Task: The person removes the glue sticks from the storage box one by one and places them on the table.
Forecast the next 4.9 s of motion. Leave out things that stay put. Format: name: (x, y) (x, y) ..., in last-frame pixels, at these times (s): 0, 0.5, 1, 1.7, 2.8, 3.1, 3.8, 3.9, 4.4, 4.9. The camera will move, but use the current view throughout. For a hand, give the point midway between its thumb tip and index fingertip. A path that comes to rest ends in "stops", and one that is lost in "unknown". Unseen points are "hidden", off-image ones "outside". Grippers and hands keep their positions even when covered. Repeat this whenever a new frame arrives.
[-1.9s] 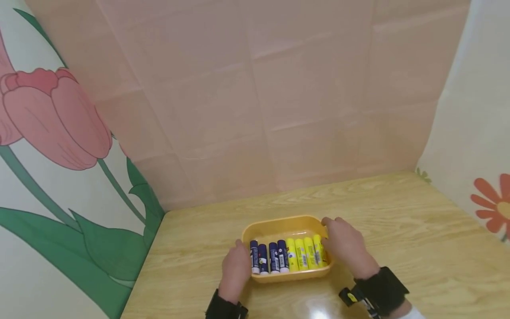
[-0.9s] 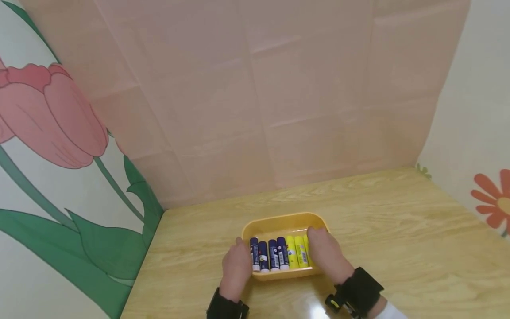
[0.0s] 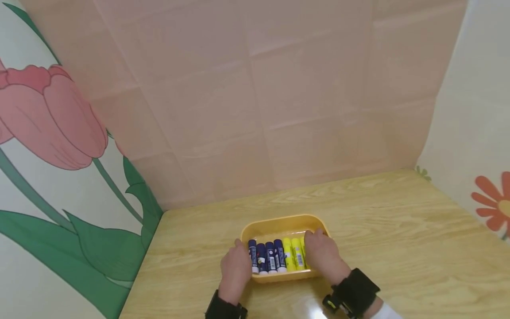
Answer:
yellow glue stick: hidden hidden (306, 243) (316, 247) (330, 242) (335, 241) (345, 242) (346, 244) stops
right hand: (324, 246) (323, 240) (323, 240) (325, 236) (335, 229) (340, 227) (353, 229) stops

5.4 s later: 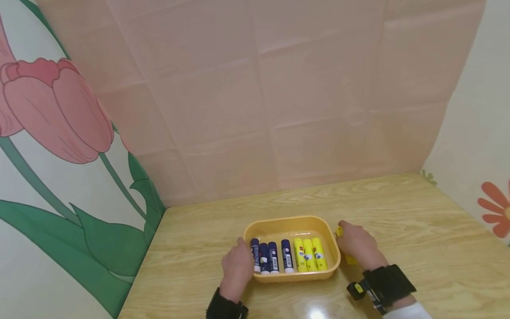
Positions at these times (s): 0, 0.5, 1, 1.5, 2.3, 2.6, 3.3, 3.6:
right hand: (353, 231) (355, 232) (355, 231) (355, 231) (350, 225) (335, 227) (325, 244) (328, 246)

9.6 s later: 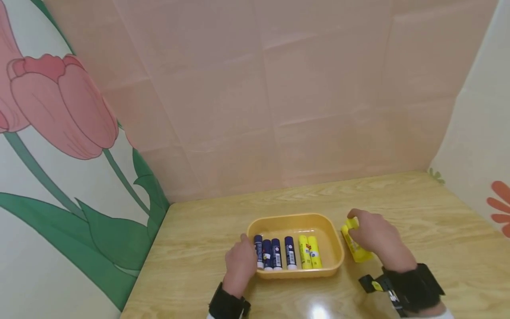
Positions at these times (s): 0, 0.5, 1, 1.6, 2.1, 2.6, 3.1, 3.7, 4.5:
right hand: (364, 225) (367, 225) (372, 224) stops

